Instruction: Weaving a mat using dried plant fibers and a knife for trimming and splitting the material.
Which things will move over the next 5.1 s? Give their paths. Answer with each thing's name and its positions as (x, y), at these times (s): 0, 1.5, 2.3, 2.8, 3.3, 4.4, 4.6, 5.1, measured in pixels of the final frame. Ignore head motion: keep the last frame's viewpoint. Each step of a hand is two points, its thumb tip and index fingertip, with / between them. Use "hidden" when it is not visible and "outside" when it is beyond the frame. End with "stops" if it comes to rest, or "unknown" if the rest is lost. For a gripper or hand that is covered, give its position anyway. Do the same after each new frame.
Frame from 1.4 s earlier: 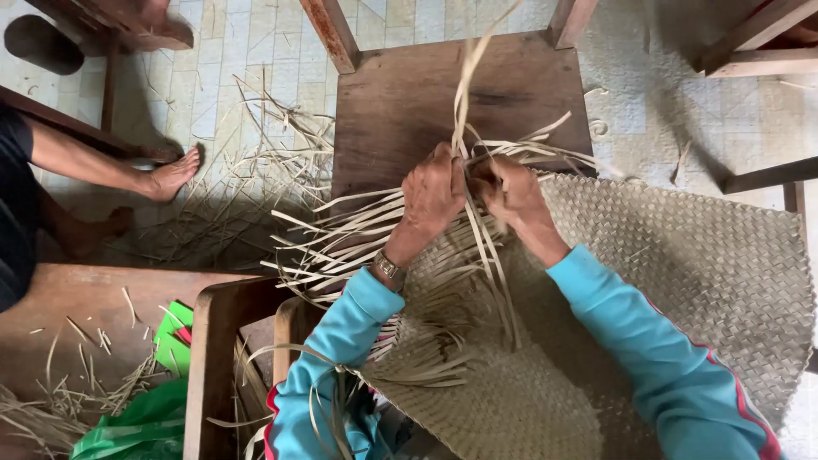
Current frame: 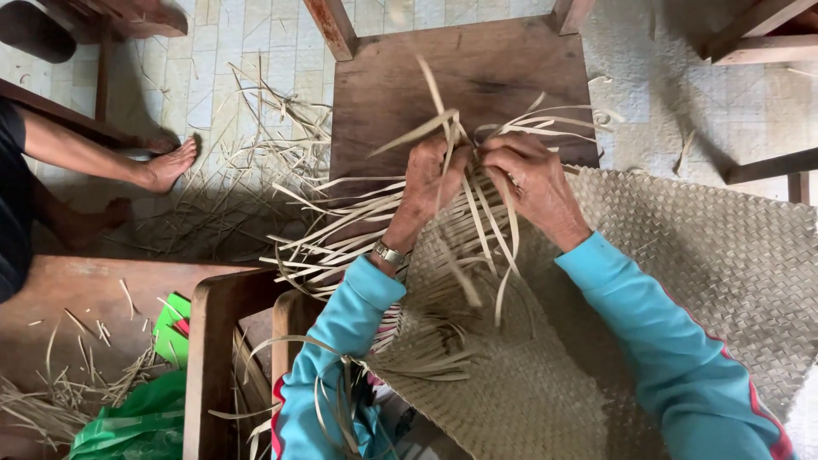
left hand: (469, 145)/(466, 153) (462, 181)/(467, 165) (480, 134)/(481, 134) (461, 139)/(469, 149) (460, 147)/(456, 149) (454, 167)/(457, 161) (450, 164)/(455, 157) (458, 159)/(457, 155)
right hand: (485, 163)/(485, 167) (479, 145)/(470, 146) (481, 157)/(478, 161) (480, 150)/(474, 155) (483, 156)/(473, 155) (475, 161)/(473, 150) (477, 163)/(469, 151) (479, 170)/(478, 165)

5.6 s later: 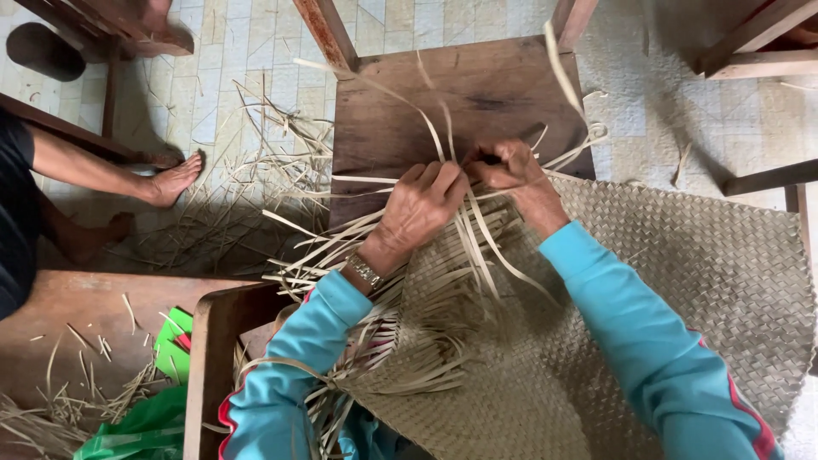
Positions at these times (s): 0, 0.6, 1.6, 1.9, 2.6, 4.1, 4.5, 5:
partly woven plant-fiber mat: (571, 312) (567, 313) (566, 306) (565, 302) stops
left hand: (461, 179)/(458, 180) (417, 184)/(434, 175) (453, 159)/(456, 158) (457, 157)/(458, 155) (451, 158)/(454, 161) (448, 161)/(442, 167) (445, 161)/(439, 162) (446, 160)/(445, 156)
right hand: (459, 166)/(467, 175) (454, 168)/(465, 171) (465, 159)/(459, 153) (467, 157)/(466, 159) (463, 153)/(457, 157) (465, 151)/(456, 155) (459, 147)/(453, 153) (465, 162)/(455, 145)

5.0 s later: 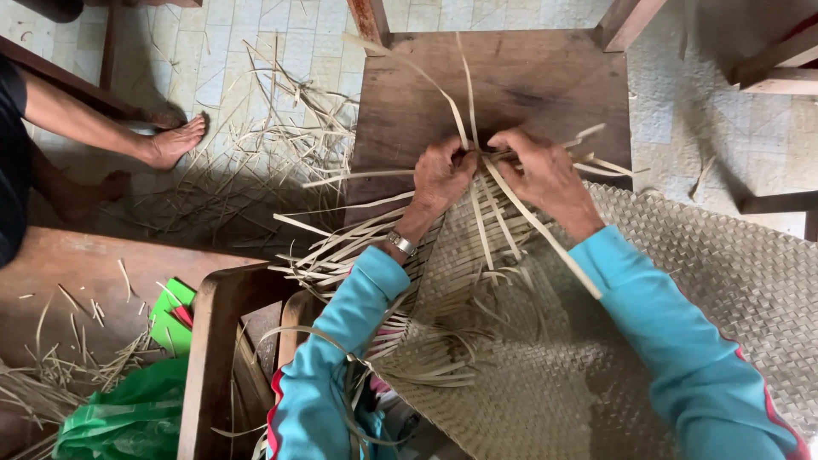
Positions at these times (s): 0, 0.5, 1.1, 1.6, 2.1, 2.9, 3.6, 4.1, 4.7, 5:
left hand: (477, 155)/(475, 151) (477, 156)/(473, 153) (470, 157)/(473, 148) (460, 157)/(467, 161) (458, 159)/(468, 153) (463, 163)/(469, 157) (473, 167)/(472, 161) (475, 163)/(471, 163) (472, 153)/(473, 150) (475, 154)/(474, 150)
right hand: (499, 161)/(492, 142) (487, 136)/(487, 135) (483, 150)/(478, 150) (489, 148)/(486, 156) (486, 170)/(484, 157) (484, 187)/(482, 185) (487, 158)/(491, 157) (496, 152)/(498, 155) (497, 139)/(494, 136) (484, 131)/(488, 119)

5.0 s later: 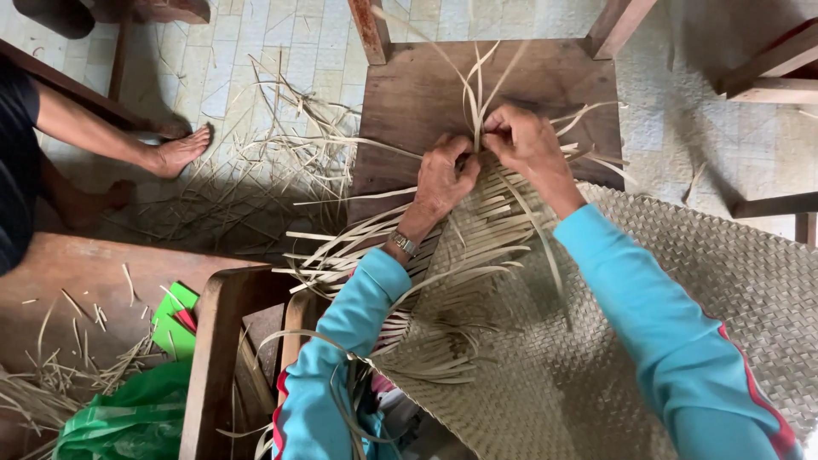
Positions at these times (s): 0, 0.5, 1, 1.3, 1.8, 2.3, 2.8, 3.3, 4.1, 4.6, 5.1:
left hand: (474, 158)/(472, 155) (473, 154)/(472, 154) (478, 152)/(468, 155) (478, 151)/(472, 152) (483, 161)/(475, 158) (482, 155)/(476, 158) (483, 153)/(476, 158) (483, 152)/(477, 155) (483, 155)/(473, 153) (482, 133)/(480, 142) (492, 137)/(487, 138)
right hand: (482, 137)/(486, 125) (486, 155)/(490, 160) (496, 171)/(495, 167) (494, 173)/(491, 172) (490, 123)/(489, 136) (489, 137)/(493, 140) (493, 170)/(493, 168) (503, 201)/(498, 199) (491, 154)/(494, 153) (499, 145)/(497, 153) (491, 149)/(491, 151)

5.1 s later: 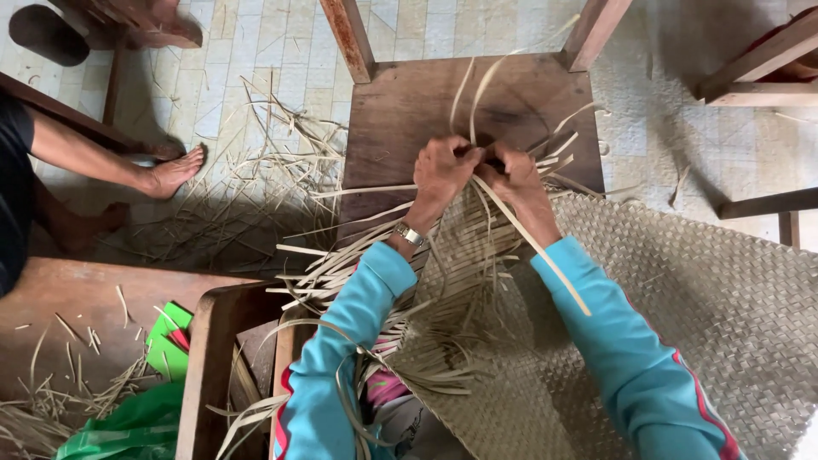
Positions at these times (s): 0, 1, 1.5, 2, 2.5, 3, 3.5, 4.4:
left hand: (477, 150)/(472, 151) (468, 139)/(466, 146) (466, 157)/(468, 161) (463, 155)/(463, 156) (469, 159)/(462, 160) (465, 172)/(456, 179) (435, 185)/(463, 171) (454, 169)/(458, 172)
right hand: (476, 162)/(476, 164) (476, 168)/(471, 167) (479, 166)/(474, 165) (474, 162)/(476, 165) (481, 162)/(474, 167) (477, 166)/(468, 166) (470, 162)/(466, 150) (469, 167)/(461, 167)

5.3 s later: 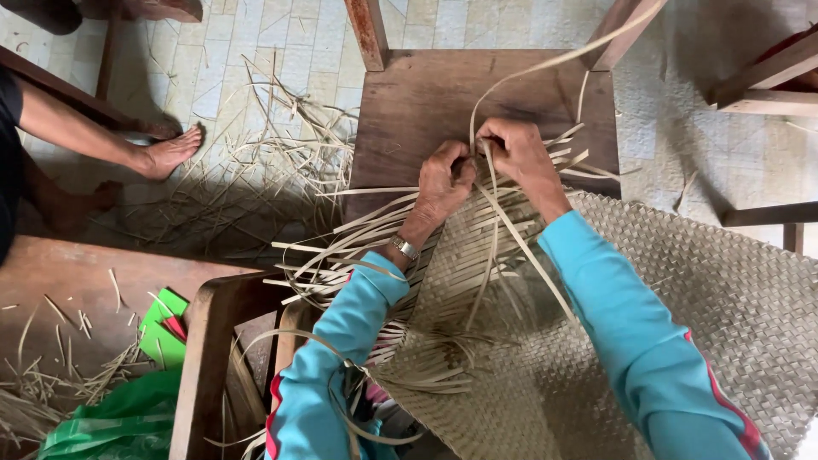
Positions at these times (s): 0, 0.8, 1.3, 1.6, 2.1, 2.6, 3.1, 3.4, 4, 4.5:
left hand: (472, 161)/(471, 154) (466, 154)/(474, 156) (462, 155)/(467, 163) (458, 160)/(463, 163) (461, 166)/(466, 160) (462, 167)/(467, 161) (468, 176)/(472, 167) (471, 175)/(469, 170) (476, 178)/(472, 167) (475, 170)/(473, 168)
right hand: (484, 141)/(479, 141) (516, 85)/(493, 118) (487, 181)/(485, 174) (486, 180)/(485, 175) (479, 181)/(475, 176) (481, 201)/(488, 200) (491, 162)/(480, 158) (484, 169)/(485, 169) (489, 166)/(491, 166) (485, 162)/(483, 157)

